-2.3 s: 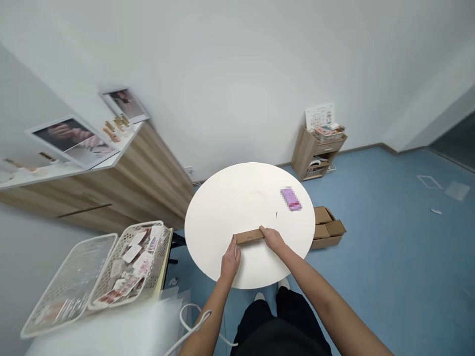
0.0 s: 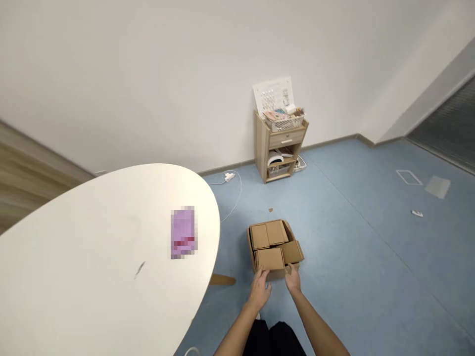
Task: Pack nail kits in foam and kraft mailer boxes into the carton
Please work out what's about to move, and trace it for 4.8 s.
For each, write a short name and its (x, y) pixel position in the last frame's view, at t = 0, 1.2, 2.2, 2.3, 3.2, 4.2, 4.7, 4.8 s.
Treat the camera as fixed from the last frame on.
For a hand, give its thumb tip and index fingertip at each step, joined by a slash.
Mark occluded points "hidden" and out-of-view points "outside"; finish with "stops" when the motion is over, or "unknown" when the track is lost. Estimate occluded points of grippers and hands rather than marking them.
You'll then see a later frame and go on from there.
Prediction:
folded kraft mailer box: (269, 259) hidden hidden hidden hidden (210, 328) stops
left hand: (268, 285)/(269, 270) outside unknown
right hand: (286, 267)/(286, 262) outside unknown

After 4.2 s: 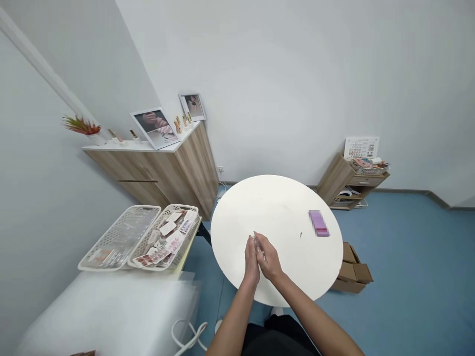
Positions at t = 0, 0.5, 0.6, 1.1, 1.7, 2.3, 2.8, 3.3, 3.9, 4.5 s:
clear plastic nail case: (257, 247) (273, 234) (273, 235) (267, 252) (255, 252) stops
card of red press-on nails: hidden hidden hidden hidden hidden (153, 263) (139, 260) (134, 252) (157, 257) (157, 257)
card of dark patterned press-on nails: hidden hidden hidden hidden hidden hidden hidden (168, 237) (252, 228) (258, 253)
left hand: (251, 238)/(259, 234) (256, 230)/(268, 233) (253, 231)/(266, 235) (252, 252)/(250, 249) (167, 273)/(164, 262) (138, 269)/(139, 273) (127, 264)/(129, 272) (129, 257)/(132, 263) (182, 247)/(182, 238) (254, 272)/(254, 255)
right hand: (256, 249)/(254, 233) (281, 233)/(274, 226) (283, 233)/(278, 232) (277, 250)/(277, 252) (217, 237)/(217, 228) (164, 264)/(155, 254) (157, 256)/(144, 250) (164, 243)/(166, 233) (254, 233)/(252, 221) (262, 257)/(259, 245)

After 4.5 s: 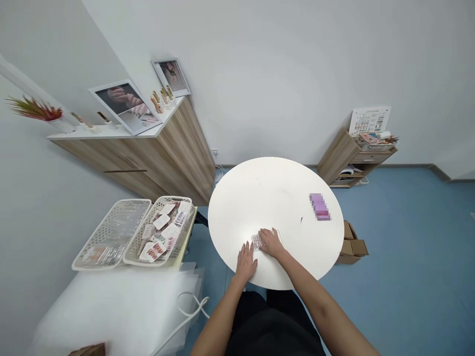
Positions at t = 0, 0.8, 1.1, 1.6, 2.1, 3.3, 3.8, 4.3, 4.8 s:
clear plastic nail case: (256, 244) (267, 238) (267, 239) (269, 239) (270, 226) (271, 215) stops
card of dark patterned press-on nails: (257, 241) (264, 241) (265, 239) (268, 239) (270, 226) (271, 215) stops
white foam wrapping sheet: hidden hidden hidden hidden hidden (138, 309) (132, 322) (164, 271) (236, 238)
left hand: (254, 260)/(253, 243) (266, 264)/(264, 248) (259, 258)/(263, 246) (259, 261)/(266, 245) (262, 250)/(265, 235) (147, 330)/(137, 318) (126, 330)/(136, 318) (164, 305)/(172, 289) (243, 254)/(250, 243)
right hand: (261, 245)/(258, 234) (278, 232)/(272, 227) (271, 244)/(265, 241) (271, 259)/(267, 244) (272, 244)/(269, 231) (175, 296)/(164, 293) (146, 302)/(130, 305) (181, 271)/(176, 277) (265, 233)/(259, 235)

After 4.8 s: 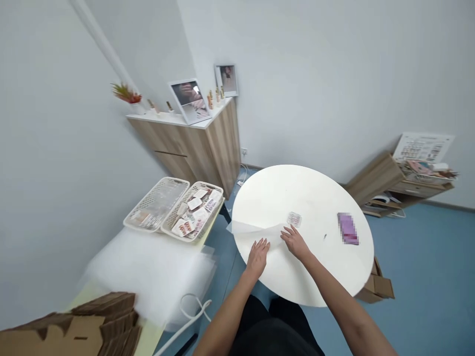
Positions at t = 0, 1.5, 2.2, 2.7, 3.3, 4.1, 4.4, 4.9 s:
clear plastic nail case: (294, 220) (293, 217) (281, 238) (279, 248) (280, 247) (279, 246) stops
card of dark patterned press-on nails: (294, 220) (293, 217) (281, 238) (279, 248) hidden hidden hidden hidden
white foam wrapping sheet: (258, 234) (271, 230) (278, 229) (278, 237) (280, 235) stops
left hand: (263, 252)/(271, 244) (269, 252)/(273, 244) (268, 263)/(276, 254) (270, 261)/(273, 263) (268, 248)/(269, 250) (269, 258)/(281, 250) (270, 254)/(281, 247) (273, 250)/(279, 241)
right hand: (287, 238)/(280, 238) (296, 225)/(296, 214) (284, 246)/(280, 233) (281, 257)/(280, 242) (292, 251)/(291, 252) (285, 258)/(280, 250) (286, 253)/(279, 249) (287, 248)/(281, 244)

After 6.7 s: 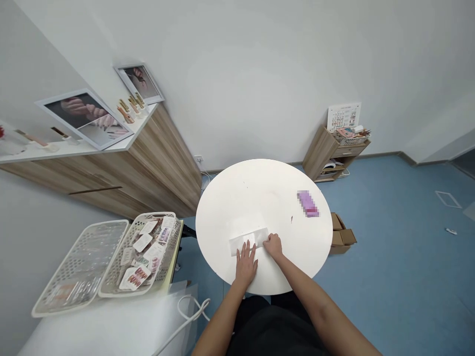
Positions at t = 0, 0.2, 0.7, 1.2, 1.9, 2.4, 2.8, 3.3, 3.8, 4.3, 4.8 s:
white foam wrapping sheet: (248, 234) (247, 234) (243, 235) (243, 235) (249, 232) (248, 231) (248, 230) (250, 227) (248, 226) (248, 219) (250, 208)
left hand: (254, 259)/(256, 243) (254, 259)/(256, 244) (242, 259)/(244, 249) unknown
right hand: (268, 242)/(267, 241) (265, 243)/(261, 237) (258, 252)/(251, 244) (256, 261)/(248, 248) (262, 258)/(251, 251) (252, 240)/(246, 236) (256, 237)/(247, 228) (259, 235)/(254, 223) (257, 245)/(248, 233) (252, 237)/(247, 224) (253, 226)/(249, 212)

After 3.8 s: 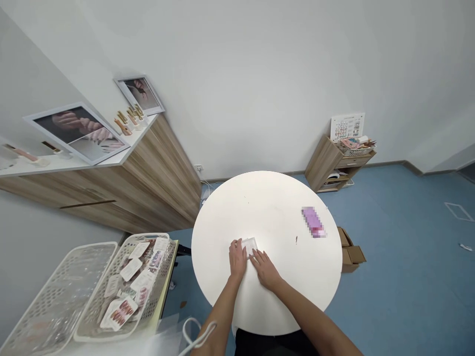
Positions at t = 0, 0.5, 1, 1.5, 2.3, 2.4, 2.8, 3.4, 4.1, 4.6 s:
white foam wrapping sheet: (249, 246) (250, 238) (252, 225) (252, 225) (260, 224) stops
left hand: (243, 249)/(244, 241) (248, 259)/(248, 244) (251, 246)/(250, 230) (255, 257)/(247, 244) (263, 328)/(254, 309) outside/(235, 349) outside unknown
right hand: (259, 272)/(249, 256) (254, 261)/(249, 246) (256, 248)/(251, 232) (260, 250)/(251, 230) (243, 292)/(233, 281) (227, 322)/(217, 312) outside outside outside unknown

